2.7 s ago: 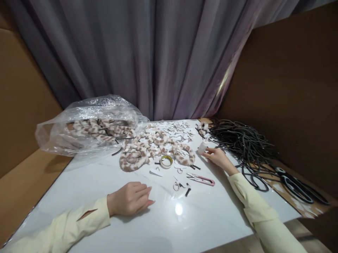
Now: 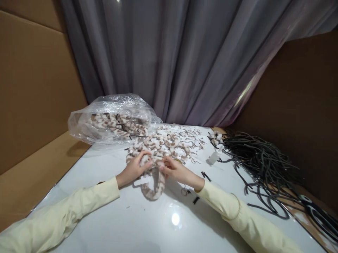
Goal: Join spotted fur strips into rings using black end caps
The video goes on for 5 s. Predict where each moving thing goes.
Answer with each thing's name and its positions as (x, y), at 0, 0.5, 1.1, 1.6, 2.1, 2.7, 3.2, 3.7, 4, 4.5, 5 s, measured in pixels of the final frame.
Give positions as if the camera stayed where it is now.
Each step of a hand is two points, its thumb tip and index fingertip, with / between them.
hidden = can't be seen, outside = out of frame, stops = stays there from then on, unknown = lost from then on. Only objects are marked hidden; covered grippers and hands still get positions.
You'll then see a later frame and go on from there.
tape roll with yellow core: hidden (179, 166) (217, 166) (226, 176) stops
bunch of spotted fur rings: (151, 179) (139, 161) (126, 161) (133, 155) (118, 136) (134, 159) (130, 156) (131, 152) stops
spotted fur ring: hidden (159, 151) (159, 151) (159, 151) (155, 157) (150, 162) (150, 159) (154, 152) (153, 153) (154, 153) (152, 155)
spotted fur ring: (178, 150) (178, 150) (178, 150) (178, 150) hidden hidden (179, 148) (187, 134) (191, 134) (177, 158) (179, 157)
spotted fur ring: (169, 140) (169, 140) (169, 140) (169, 140) (169, 140) (169, 140) (169, 140) (169, 140) (169, 140) (169, 140) (161, 135)
right hand: (159, 166)/(161, 165) (185, 173)/(177, 166) (222, 169)/(217, 168) (216, 166)/(213, 162) unknown

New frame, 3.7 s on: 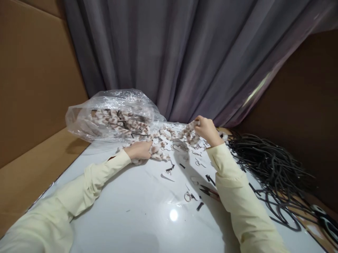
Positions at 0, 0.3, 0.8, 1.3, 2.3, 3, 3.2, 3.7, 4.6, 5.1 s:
spotted fur ring: (192, 135) (197, 135) (181, 160) (184, 160) stops
spotted fur ring: (168, 134) (168, 134) (168, 134) (164, 134) (159, 170) (168, 172) (177, 173) (179, 185) (163, 190) (163, 193)
black cord: hidden hidden hidden hidden hidden hidden hidden hidden (253, 183) (244, 165)
left hand: (146, 155)/(150, 147) (145, 155)/(149, 150) (154, 161)/(149, 154) (148, 157)/(144, 152) (169, 150)/(164, 156) (169, 152)/(163, 158) (175, 167)/(162, 184) (179, 165)/(177, 167) (175, 167)/(165, 182) (175, 173)/(169, 185)
right hand: (199, 127)/(194, 122) (201, 127)/(196, 122) (173, 142)/(173, 142) (166, 128)/(165, 123) (172, 176)/(162, 167) (174, 181)/(170, 182) (181, 171)/(178, 172) (180, 198)/(179, 162) (260, 192)/(255, 189) (254, 162)/(249, 160)

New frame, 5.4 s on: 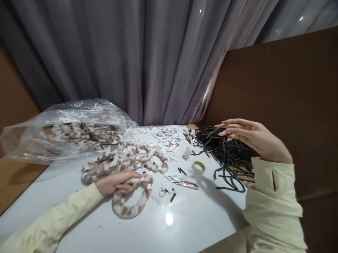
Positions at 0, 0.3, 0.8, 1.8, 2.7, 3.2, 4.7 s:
spotted fur ring: (132, 197) (131, 191) (129, 183) (128, 185) (125, 182) (127, 177) (138, 178)
black cord: (210, 141) (190, 139) (157, 179) (136, 170) (139, 169) stops
left hand: (145, 175)/(144, 187) (143, 174)/(144, 178) (141, 165)/(140, 174) (138, 164)/(138, 171) (143, 179)/(144, 168) (143, 176)/(144, 168) (139, 177)/(142, 178)
right hand: (227, 128)/(223, 124) (199, 143)/(201, 144) (156, 174)/(157, 173) (142, 166)/(139, 169) (146, 164)/(141, 169) (149, 163)/(143, 169) (144, 160)/(140, 165)

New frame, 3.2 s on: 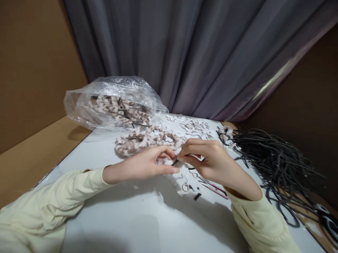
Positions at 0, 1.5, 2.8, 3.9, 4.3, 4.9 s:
spotted fur ring: (160, 164) (170, 169) (167, 147) (167, 146) stops
black cord: (176, 161) (175, 160) (171, 167) (168, 148) (173, 147) (174, 151)
left hand: (178, 169)/(177, 160) (172, 169)/(174, 170) (171, 147)/(166, 142) (160, 146)/(163, 152) (164, 153)/(170, 158) (164, 153)/(169, 153)
right hand: (185, 157)/(179, 161) (179, 151)/(172, 155) (172, 149)/(173, 158) (178, 156)/(176, 163) (186, 152)/(181, 159) (185, 157)/(185, 166)

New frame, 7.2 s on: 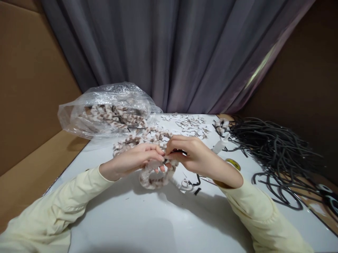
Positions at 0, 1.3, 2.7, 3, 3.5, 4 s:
spotted fur ring: (157, 172) (169, 165) (166, 152) (167, 151) (166, 173) (170, 174)
black cord: (170, 160) (171, 160) (162, 161) (168, 163) (177, 168) (178, 171)
left hand: (166, 158)/(163, 159) (166, 172)/(176, 169) (160, 153)/(158, 153) (157, 157)/(160, 166) (166, 172)/(172, 175) (164, 169)/(175, 167)
right hand: (171, 153)/(168, 159) (173, 146)/(158, 147) (167, 164)/(172, 172) (174, 161)/(182, 170) (188, 157)/(185, 166) (178, 158)/(173, 166)

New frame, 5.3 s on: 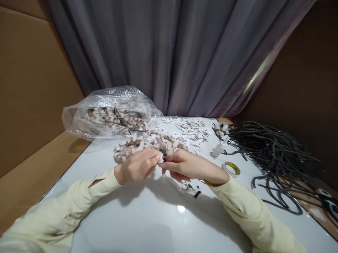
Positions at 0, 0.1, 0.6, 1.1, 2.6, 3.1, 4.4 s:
spotted fur ring: (165, 151) (165, 150) (167, 149) (159, 177) (163, 150) (160, 155) (157, 164)
black cord: (164, 160) (165, 160) (172, 159) (174, 157) (160, 155) (168, 152) (163, 145)
left hand: (157, 160)/(162, 163) (158, 162)/(163, 164) (158, 159)/(162, 156) (166, 161)/(170, 160) (159, 150)/(159, 144) (160, 150)/(162, 145) (163, 142)/(160, 145)
right hand: (160, 166)/(171, 178) (164, 169)/(175, 180) (179, 165)/(187, 172) (191, 154)/(182, 158) (161, 158)/(168, 170) (185, 158)/(182, 163) (164, 156)/(166, 163)

